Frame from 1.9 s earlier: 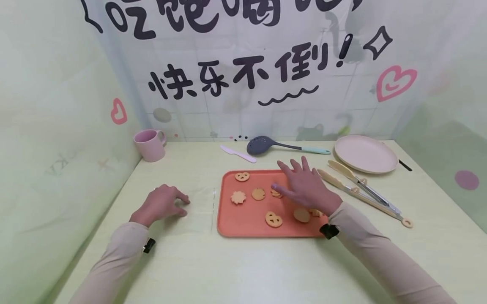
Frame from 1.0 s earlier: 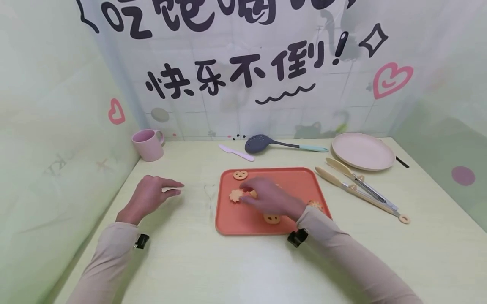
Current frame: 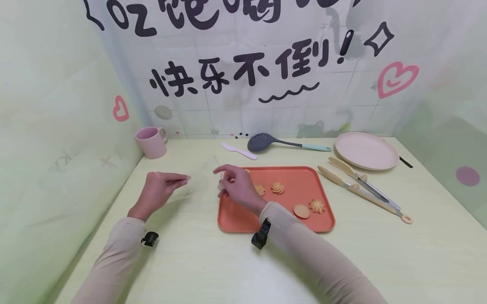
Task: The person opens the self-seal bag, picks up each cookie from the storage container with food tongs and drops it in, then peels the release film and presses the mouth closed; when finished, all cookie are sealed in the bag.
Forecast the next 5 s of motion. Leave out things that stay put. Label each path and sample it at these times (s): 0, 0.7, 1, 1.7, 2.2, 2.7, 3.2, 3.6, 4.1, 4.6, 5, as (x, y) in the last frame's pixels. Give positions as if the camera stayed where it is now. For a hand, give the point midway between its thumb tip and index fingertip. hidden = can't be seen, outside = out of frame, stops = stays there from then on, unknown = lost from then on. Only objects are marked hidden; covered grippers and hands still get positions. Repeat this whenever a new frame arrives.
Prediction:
food tongs with beige tips: (362, 186) (362, 186) (362, 186) (362, 186) (362, 184) (355, 176) (331, 180) (324, 184) (322, 183) (316, 182) (294, 180)
swirl cookie: (278, 188) (278, 188) (278, 188) (278, 188) (278, 188) (278, 188) (278, 188) (278, 188) (278, 187) (273, 186) (250, 184)
right hand: (216, 179) (222, 185) (246, 181) (352, 174) (359, 183) (352, 178) (325, 181) (315, 186) (316, 185) (311, 184) (287, 181)

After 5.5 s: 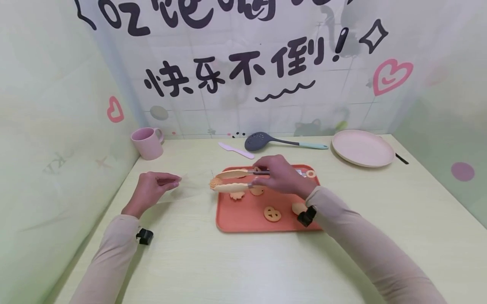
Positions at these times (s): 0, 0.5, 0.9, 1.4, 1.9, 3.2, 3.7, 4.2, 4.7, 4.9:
food tongs with beige tips: (260, 179) (237, 181) (224, 183) (224, 184) (247, 182) (278, 185) (275, 185) (260, 181) (240, 180) (233, 181)
swirl cookie: (216, 183) (197, 188) (186, 191) (186, 195) (183, 197) stops
flower-shaped cookie: (237, 194) (237, 194) (237, 194) (237, 194) (237, 194) (237, 194) (234, 191) (218, 188) (201, 189) (197, 191)
right hand: (252, 179) (234, 185) (221, 187) (221, 187) (239, 186) (275, 189) (271, 189) (254, 185) (234, 184) (228, 186)

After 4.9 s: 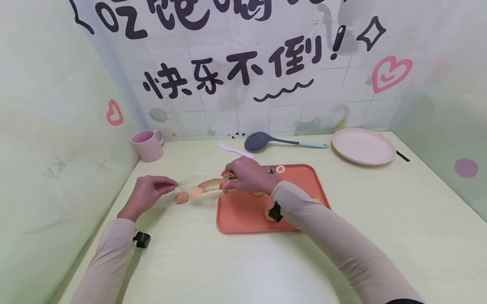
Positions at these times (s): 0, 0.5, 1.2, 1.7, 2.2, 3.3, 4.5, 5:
food tongs with beige tips: (232, 182) (227, 184) (245, 180) (288, 178) (298, 182) (277, 182) (228, 184) (216, 187)
round cookie: (256, 191) (256, 191) (256, 191) (256, 191) (256, 191) (235, 188) (192, 191) (182, 194)
right hand: (227, 187) (222, 190) (237, 184) (279, 181) (291, 185) (270, 187) (222, 188) (212, 190)

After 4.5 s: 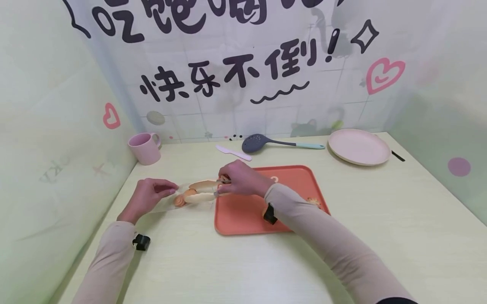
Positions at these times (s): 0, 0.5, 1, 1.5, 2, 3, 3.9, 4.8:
food tongs with beige tips: (226, 186) (214, 189) (221, 187) (254, 178) (272, 173) (274, 176) (266, 175) (249, 182)
round cookie: (190, 193) (180, 196) stops
pretzel-shaped cookie: (237, 175) (237, 175) (237, 175) (237, 175) (237, 175) (237, 175) (228, 177) (209, 188)
right hand: (220, 190) (209, 192) (219, 190) (251, 181) (270, 175) (271, 179) (262, 180) (243, 187)

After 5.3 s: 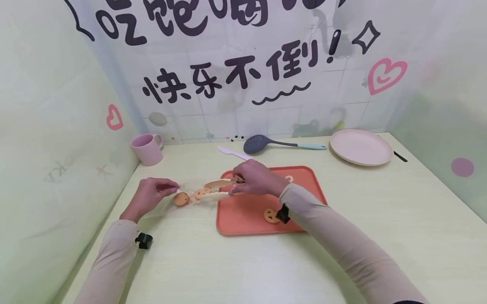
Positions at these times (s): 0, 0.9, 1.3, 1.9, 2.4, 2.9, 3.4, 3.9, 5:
food tongs with beige tips: (241, 185) (228, 187) (219, 190) (238, 187) (276, 188) (305, 197) (310, 198) (296, 188) (241, 184)
pretzel-shaped cookie: (202, 192) (191, 194) (186, 194) (182, 196) stops
pretzel-shaped cookie: (271, 215) (271, 215) (271, 215) (271, 215) (271, 215) (271, 215) (270, 213) (257, 200) (206, 192)
right hand: (237, 190) (223, 192) (216, 193) (231, 192) (266, 191) (298, 199) (302, 200) (287, 190) (234, 188)

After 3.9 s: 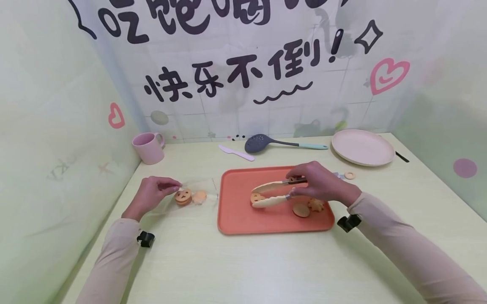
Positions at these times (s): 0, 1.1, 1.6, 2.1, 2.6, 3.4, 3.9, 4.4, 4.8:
food tongs with beige tips: (298, 187) (242, 183) (227, 185) (238, 185) (276, 185) (342, 198) (349, 201) (334, 192) (306, 183)
pretzel-shaped cookie: (258, 199) (207, 191) (192, 191) (193, 192) stops
plain round cookie: (301, 209) (301, 209) (301, 209) (301, 209) (301, 209) (301, 209) (302, 210) (287, 200) (263, 192)
right hand: (289, 190) (235, 187) (223, 189) (231, 189) (267, 184) (333, 200) (340, 202) (323, 194) (296, 185)

